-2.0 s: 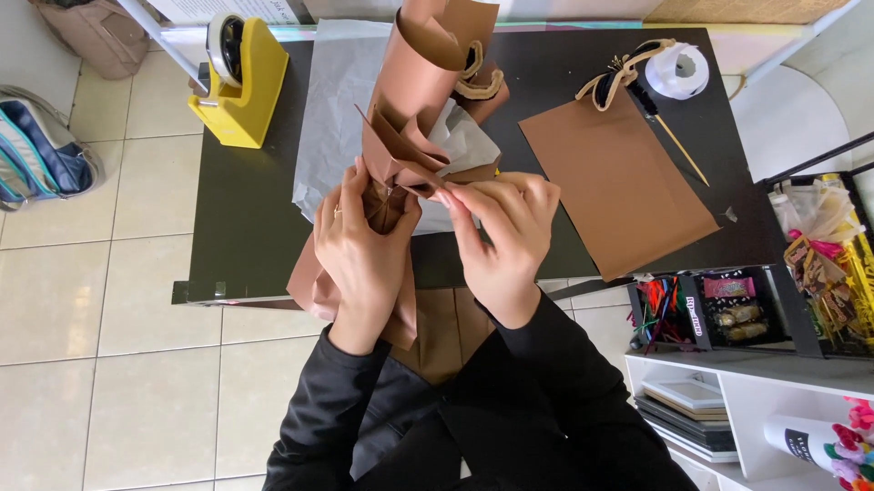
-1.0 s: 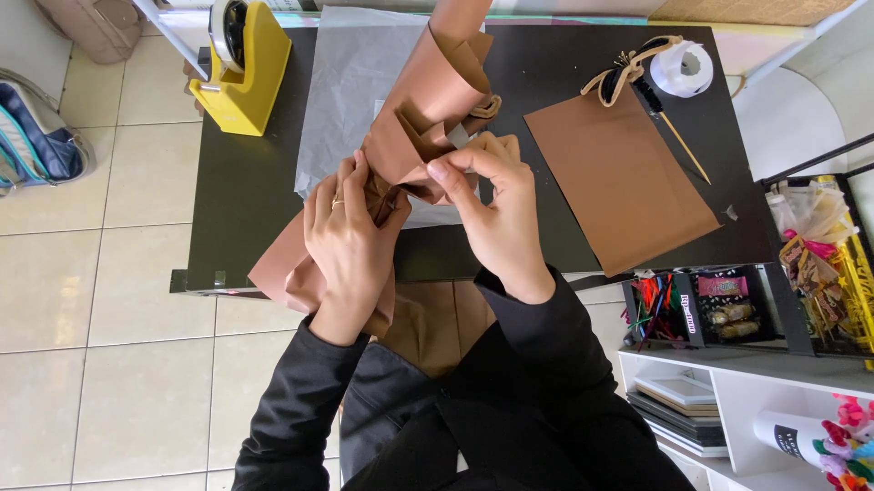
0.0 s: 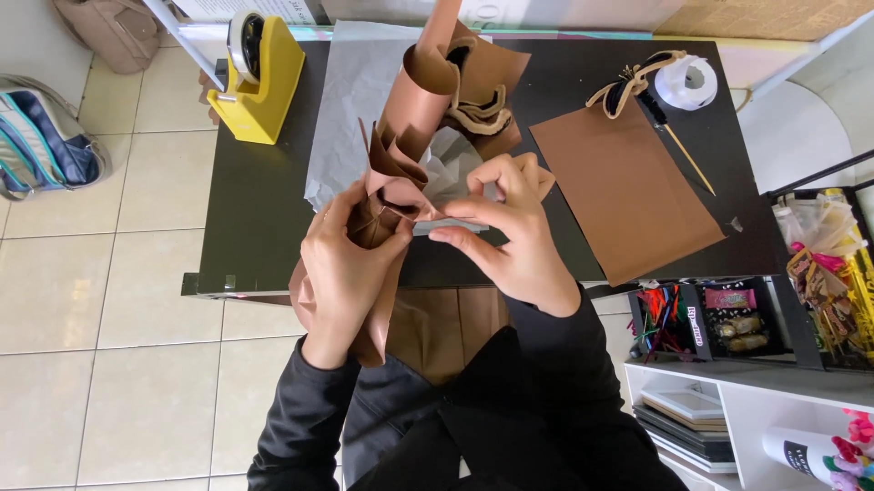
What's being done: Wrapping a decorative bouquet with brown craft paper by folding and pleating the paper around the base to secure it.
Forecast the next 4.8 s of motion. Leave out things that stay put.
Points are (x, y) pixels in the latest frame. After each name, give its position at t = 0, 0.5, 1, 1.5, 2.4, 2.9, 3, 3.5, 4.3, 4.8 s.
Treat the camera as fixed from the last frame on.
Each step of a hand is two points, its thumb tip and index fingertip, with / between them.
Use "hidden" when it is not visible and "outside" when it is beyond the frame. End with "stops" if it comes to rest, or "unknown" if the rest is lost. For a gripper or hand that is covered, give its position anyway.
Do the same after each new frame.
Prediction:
brown-wrapped bouquet with black flower: (423, 136) (391, 124) (428, 135) (430, 142) (520, 157) (428, 121) (428, 119) (378, 111) (433, 114) (447, 132)
pleated brown wrapping paper: (378, 239) (390, 234) (421, 235) (424, 238) (433, 274) (427, 221) (426, 219) (394, 197) (412, 215) (416, 227)
left hand: (407, 222)/(365, 186) (399, 223)/(377, 217) (436, 218)/(420, 216) (435, 221)/(423, 228) (431, 216)/(429, 222) (437, 205)/(421, 209) (433, 205)/(417, 202) (405, 188)/(397, 182) (428, 198)/(410, 186) (424, 205)/(437, 194)
right hand: (431, 226)/(439, 222) (527, 216)/(544, 175) (468, 218)/(454, 187) (469, 222)/(454, 198) (475, 223)/(464, 207) (457, 217)/(450, 175) (451, 215)/(450, 169) (488, 193)/(429, 185) (454, 203)/(463, 159) (465, 213)/(472, 167)

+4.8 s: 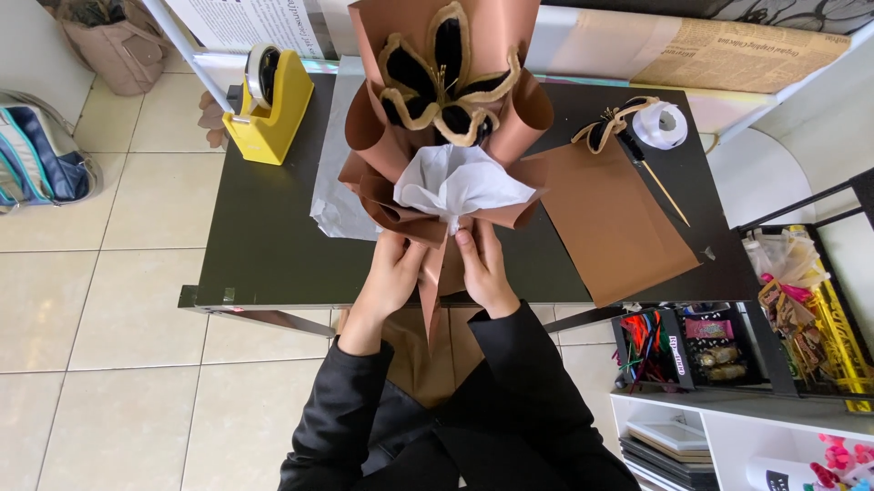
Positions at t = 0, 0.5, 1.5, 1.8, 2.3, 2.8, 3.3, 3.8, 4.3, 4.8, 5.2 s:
brown-wrapped bouquet with black flower: (448, 157) (461, 146) (448, 159) (452, 164) (450, 166) (454, 158) (400, 142) (294, 140) (327, 131) (321, 122) (411, 132)
pleated brown wrapping paper: (417, 243) (428, 227) (423, 244) (422, 254) (408, 261) (410, 230) (400, 234) (369, 238) (381, 214) (370, 217) (410, 226)
left hand: (425, 223)/(437, 214) (439, 220)/(426, 189) (423, 238)/(423, 219) (426, 236)/(446, 227) (420, 234)/(420, 294) (425, 234)/(422, 205) (403, 203)/(402, 183) (337, 185)/(350, 179) (355, 180)/(349, 169) (353, 174)/(344, 165) (411, 199)/(384, 180)
right hand: (463, 231)/(470, 189) (459, 228)/(445, 215) (455, 244)/(468, 200) (462, 241)/(449, 244) (461, 250)/(448, 240) (458, 242)/(461, 202) (464, 242)/(460, 194) (436, 294)/(428, 289) (487, 257)/(493, 248) (498, 255)/(500, 248) (426, 260)/(436, 241)

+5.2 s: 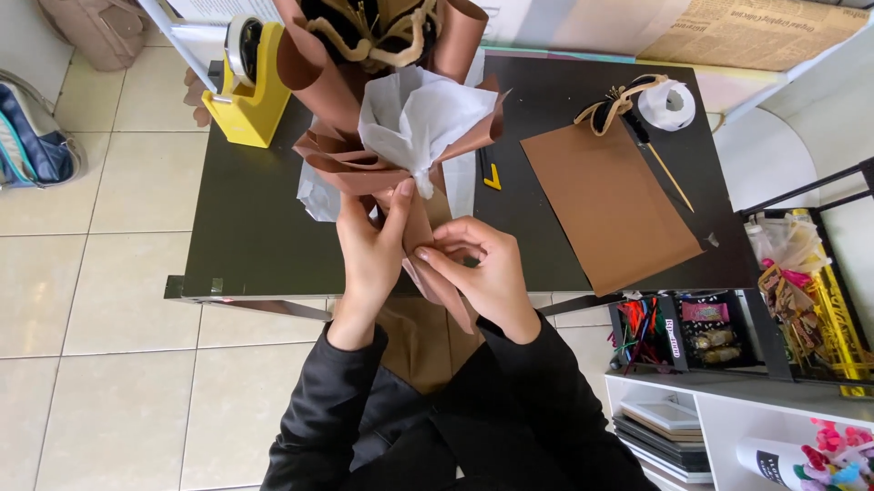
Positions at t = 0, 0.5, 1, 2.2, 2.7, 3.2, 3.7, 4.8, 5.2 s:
brown-wrapped bouquet with black flower: (403, 116) (360, 100) (298, 112) (441, 118) (413, 130) (420, 136) (436, 132) (279, 165) (305, 161)
pleated brown wrapping paper: (403, 218) (388, 207) (365, 220) (370, 229) (405, 237) (406, 239) (411, 234) (400, 273) (365, 300)
left hand: (404, 189)/(375, 168) (375, 169)/(344, 147) (337, 179)/(339, 174) (382, 225)/(354, 181) (408, 219)/(382, 177) (404, 219)/(397, 187) (419, 211)/(416, 176) (323, 213)/(359, 154) (334, 205)/(357, 162)
right hand: (420, 254)/(430, 234) (442, 282)/(457, 268) (443, 289)/(447, 292) (454, 217)/(469, 175) (437, 234)/(456, 190) (434, 241)/(449, 202) (438, 245)/(449, 213) (423, 292)/(419, 271) (438, 303)/(438, 294)

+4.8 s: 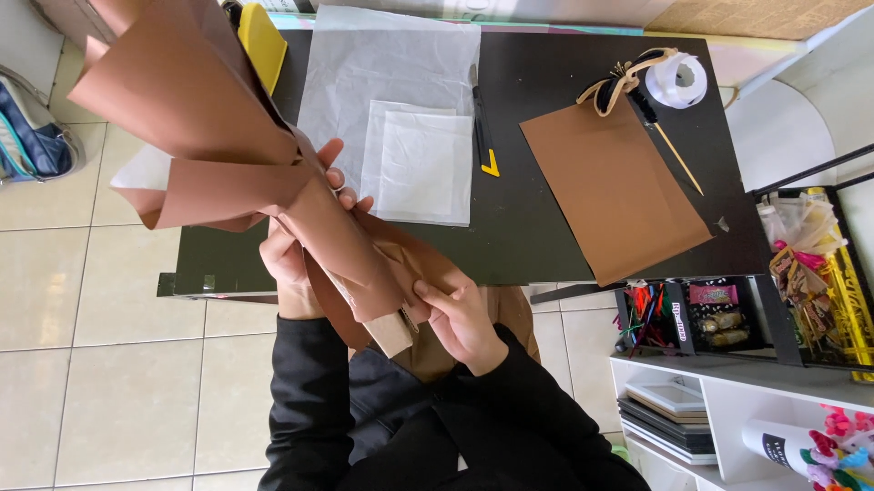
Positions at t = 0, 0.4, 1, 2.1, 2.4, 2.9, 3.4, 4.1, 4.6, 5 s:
brown-wrapped bouquet with black flower: (253, 157) (283, 151) (333, 107) (450, 126) (466, 122) (477, 127) (476, 133) (434, 124) (434, 134) (467, 113)
pleated brown wrapping paper: (389, 266) (355, 294) (376, 224) (423, 234) (431, 230) (425, 228) (418, 234) (393, 230) (399, 233) (420, 230)
left hand: (302, 207)/(340, 142) (315, 197)/(340, 150) (363, 177)/(351, 147) (429, 217)/(410, 187) (437, 214)/(425, 180) (427, 213)/(408, 195) (421, 222)/(402, 205) (385, 217)/(377, 215) (398, 216)/(382, 210) (422, 208)/(397, 203)
right hand: (415, 284)/(411, 262) (433, 293)/(433, 285) (405, 314)/(424, 311) (456, 211)/(439, 174) (456, 204)/(446, 168) (457, 201)/(437, 186) (449, 211)/(432, 196) (442, 213)/(438, 207) (436, 221)/(435, 201) (452, 208)/(438, 207)

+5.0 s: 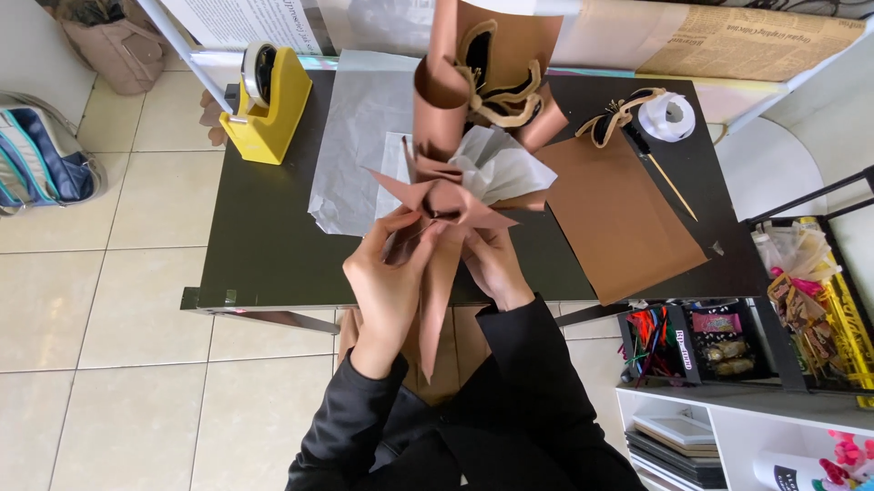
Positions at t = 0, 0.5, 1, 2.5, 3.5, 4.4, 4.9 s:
brown-wrapped bouquet with black flower: (478, 143) (477, 132) (469, 172) (494, 258) (511, 239) (494, 237) (480, 240)
pleated brown wrapping paper: (437, 245) (435, 243) (423, 289) (451, 343) (421, 354) (461, 337) (457, 340)
left hand: (439, 225)/(416, 221) (454, 226)/(421, 228) (442, 274)/(405, 276) (455, 339)/(443, 320) (424, 321)/(428, 320) (473, 310)/(456, 293) (467, 318)/(469, 302)
right hand: (464, 229)/(450, 228) (464, 226)/(445, 223) (457, 263)/(447, 255) (497, 326)/(521, 293) (521, 309)/(521, 290) (511, 309)/(512, 297) (505, 321)/(505, 303)

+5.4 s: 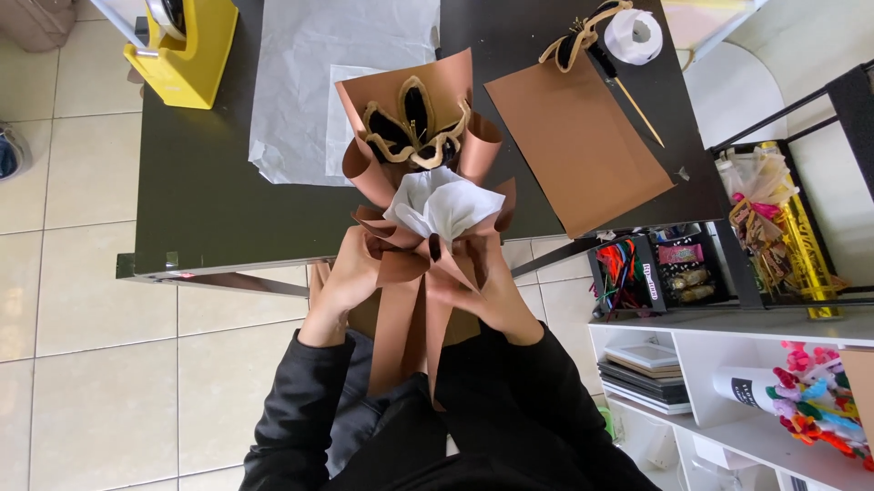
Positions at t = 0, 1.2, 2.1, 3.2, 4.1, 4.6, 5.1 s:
brown-wrapped bouquet with black flower: (430, 177) (451, 180) (458, 173) (461, 176) (433, 156) (441, 185) (441, 184)
pleated brown wrapping paper: (412, 286) (427, 301) (423, 268) (416, 265) (355, 238) stops
left hand: (421, 252)/(416, 251) (422, 252)/(422, 241) (417, 244)/(414, 249) (447, 265)/(403, 250) (421, 222)/(374, 193) (419, 219)/(402, 205) (414, 226)/(402, 211)
right hand: (431, 299)/(462, 241) (422, 272)/(436, 248) (438, 252)/(454, 235) (444, 263)/(442, 246) (455, 272)/(447, 265) (457, 202)/(459, 210) (442, 211)/(430, 211)

